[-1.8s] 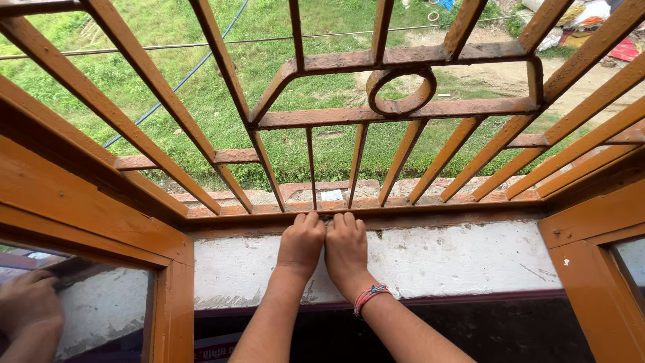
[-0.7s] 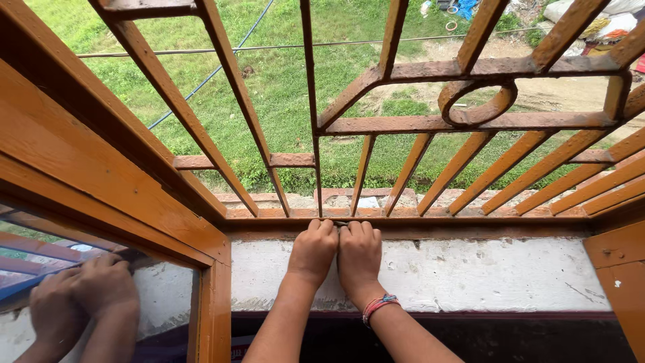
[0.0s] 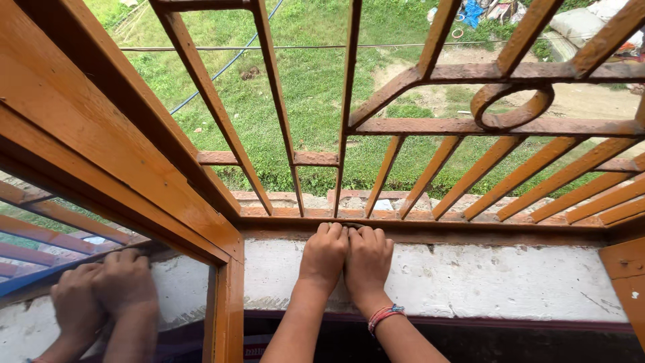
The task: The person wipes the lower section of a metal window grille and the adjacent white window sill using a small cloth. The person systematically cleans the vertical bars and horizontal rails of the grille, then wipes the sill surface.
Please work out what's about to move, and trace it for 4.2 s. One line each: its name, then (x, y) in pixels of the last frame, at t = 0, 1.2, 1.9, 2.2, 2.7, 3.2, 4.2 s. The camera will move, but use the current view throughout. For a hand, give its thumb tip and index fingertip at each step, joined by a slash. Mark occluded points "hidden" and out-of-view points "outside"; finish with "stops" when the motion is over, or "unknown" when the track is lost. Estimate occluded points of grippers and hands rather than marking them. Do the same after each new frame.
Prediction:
small olive-green cloth: hidden (269, 223) (261, 227) (256, 229) (263, 227) (280, 231) (292, 236)
left hand: (340, 240)/(343, 233) (270, 242)/(252, 220) (277, 246)/(247, 223) (281, 255)/(255, 226) (283, 252)/(247, 223) (288, 258)/(270, 231) (269, 281)/(270, 260)
right hand: (350, 240)/(350, 230) (281, 235)/(272, 222) (273, 236)/(275, 232) (278, 243)/(268, 230) (274, 233)/(279, 231) (291, 243)/(292, 239) (310, 250)/(296, 231)

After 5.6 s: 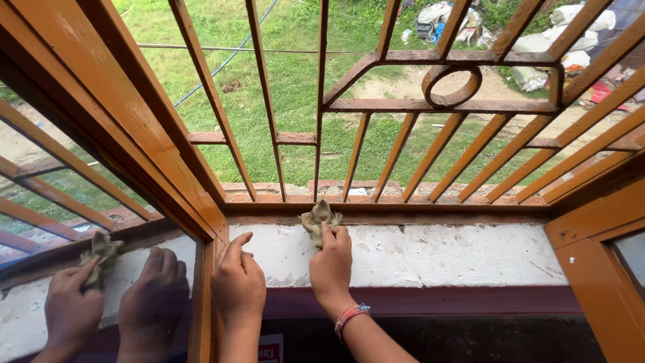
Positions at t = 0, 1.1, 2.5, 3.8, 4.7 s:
small olive-green cloth: (319, 222) (291, 224) (471, 236) (526, 230) (473, 228)
left hand: (243, 250)/(248, 233) (292, 242)/(283, 226) (471, 261)/(473, 233) (343, 246)/(323, 224) (343, 252)/(328, 226)
right hand: (322, 248)/(321, 227) (440, 249)/(432, 231) (466, 247)/(461, 225) (538, 254)/(535, 228) (486, 246)/(474, 225)

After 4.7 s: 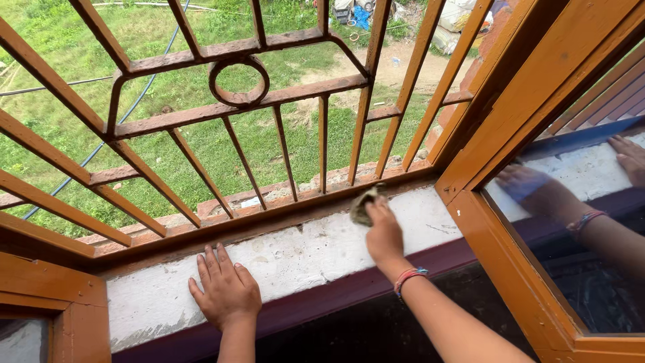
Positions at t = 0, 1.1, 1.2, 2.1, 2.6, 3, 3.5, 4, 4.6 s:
small olive-green cloth: (367, 205) (319, 239) (268, 284) (204, 289) (312, 204) (248, 244) (248, 299) (290, 296) (308, 274)
left hand: (236, 268)/(215, 244) (206, 283)/(213, 258) (209, 286)/(216, 261) (168, 305)/(176, 276) (171, 288)/(181, 265) (151, 306)/(163, 275) (142, 327)/(123, 305) (271, 303)/(249, 273) (291, 287)/(298, 276)
right hand: (380, 219)/(367, 201) (343, 255)/(321, 237) (295, 293)/(270, 283) (228, 304)/(201, 296) (330, 215)/(320, 196) (266, 258)/(245, 238) (276, 294)/(255, 278) (297, 287)/(273, 260) (368, 246)/(355, 245)

